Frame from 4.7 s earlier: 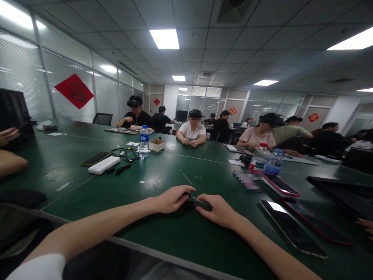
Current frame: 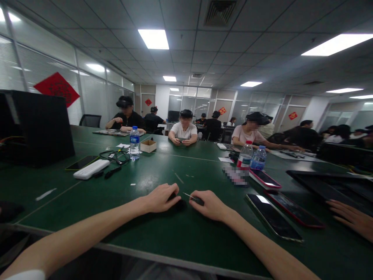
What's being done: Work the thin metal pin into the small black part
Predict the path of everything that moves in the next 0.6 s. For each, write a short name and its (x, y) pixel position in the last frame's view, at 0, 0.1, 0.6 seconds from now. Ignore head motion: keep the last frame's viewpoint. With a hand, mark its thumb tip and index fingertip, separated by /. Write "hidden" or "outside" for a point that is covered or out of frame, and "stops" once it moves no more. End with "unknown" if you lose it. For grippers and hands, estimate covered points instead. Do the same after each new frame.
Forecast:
left hand: (180, 198)/(176, 195) (178, 197)/(177, 195) (180, 209)/(182, 200)

